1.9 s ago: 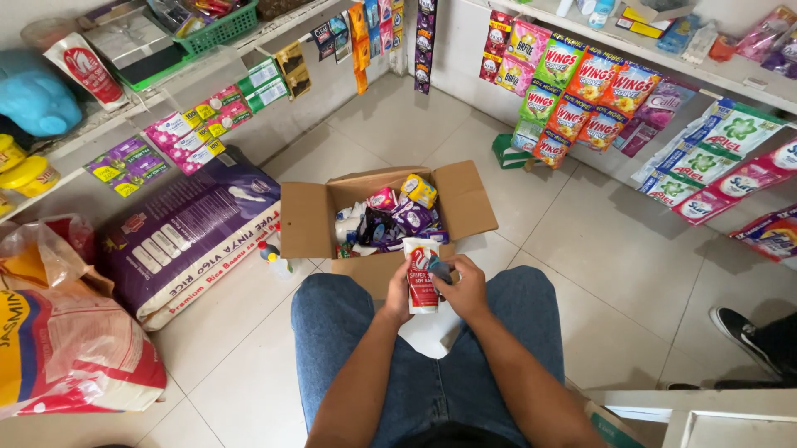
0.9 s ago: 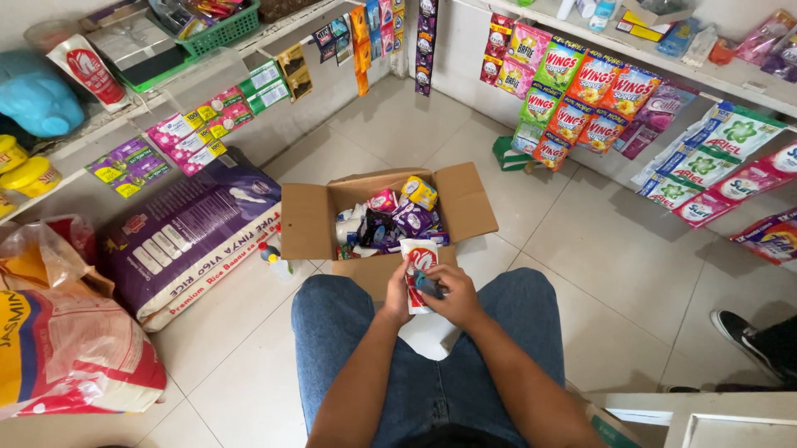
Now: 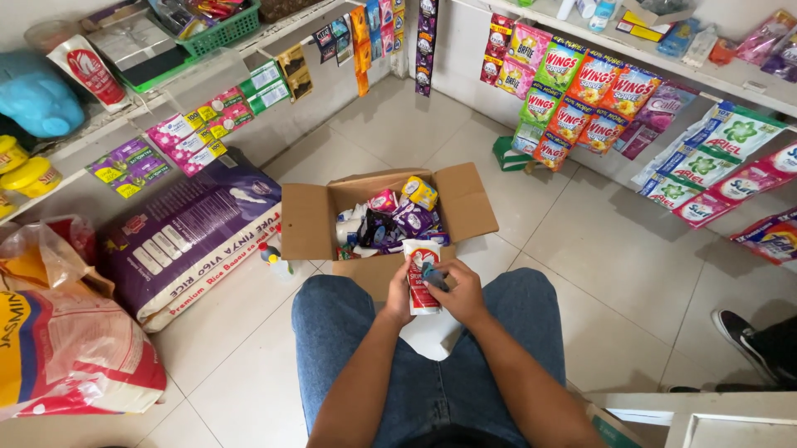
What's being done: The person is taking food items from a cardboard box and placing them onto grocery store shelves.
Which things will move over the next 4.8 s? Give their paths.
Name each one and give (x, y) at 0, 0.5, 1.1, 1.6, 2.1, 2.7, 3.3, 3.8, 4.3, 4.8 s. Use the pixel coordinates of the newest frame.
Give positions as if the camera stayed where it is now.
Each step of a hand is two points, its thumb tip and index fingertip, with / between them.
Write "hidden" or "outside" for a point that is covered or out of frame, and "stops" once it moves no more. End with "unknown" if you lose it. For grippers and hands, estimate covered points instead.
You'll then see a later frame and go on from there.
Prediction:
red and white soy sauce pouch: (421, 277) (421, 278) (421, 277) (420, 277) (406, 245) (415, 249) (417, 243) (413, 235) (409, 236) (407, 241)
small teal wiping cloth: (433, 276) (433, 278) (432, 276) (431, 274) (416, 230) (422, 233) (409, 239) (408, 239) (402, 253) (401, 266)
left hand: (407, 256)/(424, 260) (406, 255)/(426, 259) (405, 256)/(424, 260) (404, 255)/(424, 258) (389, 225)/(407, 229) (401, 235)/(410, 236) (392, 235)/(415, 240) (385, 233)/(415, 237) (380, 232)/(406, 228) (372, 230)/(398, 223)
right hand: (428, 285)/(434, 275) (427, 285)/(433, 275) (426, 284)/(433, 274) (426, 285)/(429, 271) (423, 239)/(413, 220) (419, 246)/(419, 233) (403, 263)/(400, 244) (408, 261)/(399, 247) (403, 269)/(395, 257) (399, 279)/(395, 266)

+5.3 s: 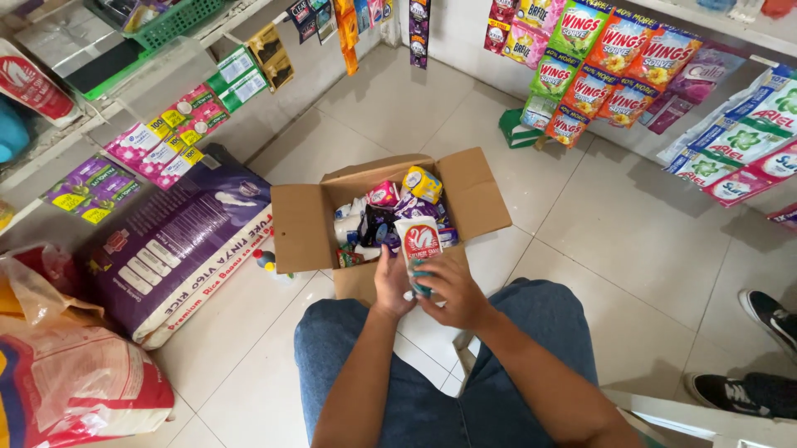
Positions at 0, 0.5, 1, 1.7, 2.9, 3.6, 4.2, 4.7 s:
red and white soy sauce pouch: (421, 251) (454, 287) (454, 300) (456, 289) (444, 277) (404, 250) stops
small teal wiping cloth: (421, 280) (472, 248) (481, 263) (497, 236) (504, 236) (434, 278) (433, 277) (424, 282)
left hand: (382, 247)/(414, 234) (434, 271)/(453, 268) (443, 290)/(456, 280) (432, 285)/(449, 273) (413, 270)/(435, 258) (385, 250)/(398, 234) (428, 280)/(409, 246) (420, 275)/(405, 246)
right hand: (416, 296)/(414, 282) (459, 256)/(467, 237) (470, 281)/(469, 254) (482, 248)/(488, 226) (485, 247)/(495, 226) (430, 282)/(424, 257) (434, 288)/(424, 253) (421, 295)/(417, 254)

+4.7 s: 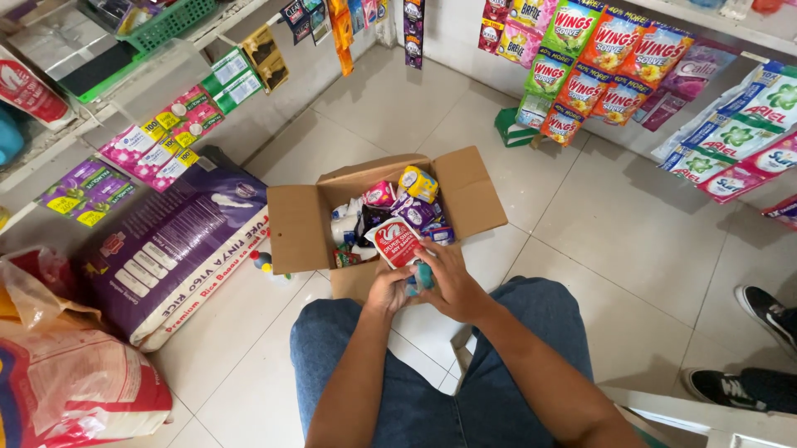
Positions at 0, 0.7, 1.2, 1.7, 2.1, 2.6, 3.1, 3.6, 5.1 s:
red and white soy sauce pouch: (397, 245) (403, 243) (406, 246) (406, 245) (406, 246) (408, 248) (410, 248) (416, 252) (395, 259)
small teal wiping cloth: (421, 277) (428, 272) (430, 277) (433, 274) (436, 276) (446, 276) (455, 260) (452, 265) (435, 261)
left hand: (418, 271)/(403, 243) (413, 269)/(405, 241) (415, 272)/(409, 244) (414, 272)/(409, 242) (414, 271)/(409, 240) (414, 270)/(411, 240) (412, 271)/(406, 244) (420, 276)/(414, 248) (389, 269)/(412, 241)
right hand: (418, 291)/(413, 250) (431, 277)/(419, 256) (421, 282)/(420, 258) (424, 275)/(422, 260) (428, 274)/(422, 261) (439, 271)/(432, 263) (445, 258)/(444, 253) (438, 270)/(439, 261) (428, 274)/(433, 251)

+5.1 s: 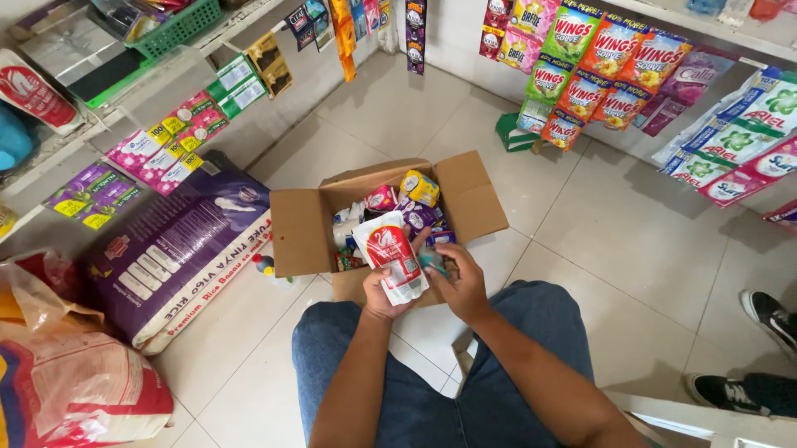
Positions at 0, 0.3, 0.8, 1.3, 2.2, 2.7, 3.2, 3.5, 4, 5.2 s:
red and white soy sauce pouch: (392, 258) (397, 259) (398, 257) (399, 261) (407, 266) (397, 261) (386, 256) (391, 255) (414, 262) (420, 270)
small teal wiping cloth: (432, 260) (433, 281) (436, 281) (433, 286) (441, 277) (436, 279) (436, 272) (450, 254) (446, 243) (443, 261)
left hand: (386, 268)/(409, 241) (391, 266)/(412, 245) (391, 262)/(408, 243) (388, 262)/(412, 239) (399, 271)/(423, 254) (388, 266)/(412, 231) (380, 262)/(401, 225) (386, 257)/(407, 228) (411, 263)/(432, 262) (411, 261)/(429, 264)
right hand: (425, 273)/(431, 250) (430, 283)/(416, 261) (426, 289)/(417, 269) (417, 294)/(418, 283) (424, 278)/(429, 271) (423, 288)/(424, 274) (427, 281)/(431, 261) (446, 263)/(449, 243) (442, 252)/(444, 246) (436, 269)/(432, 255)

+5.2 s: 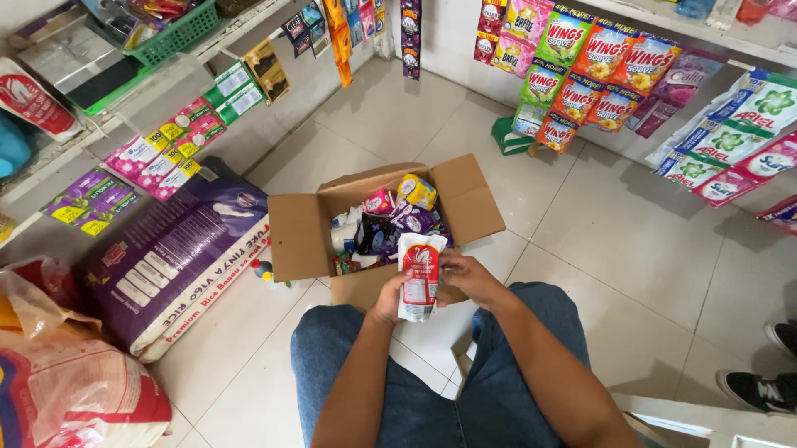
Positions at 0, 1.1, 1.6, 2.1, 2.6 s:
left hand: (410, 268)/(429, 270) (399, 259)/(419, 257) (408, 259)/(422, 260) (412, 264)/(426, 265) (417, 262)/(430, 262)

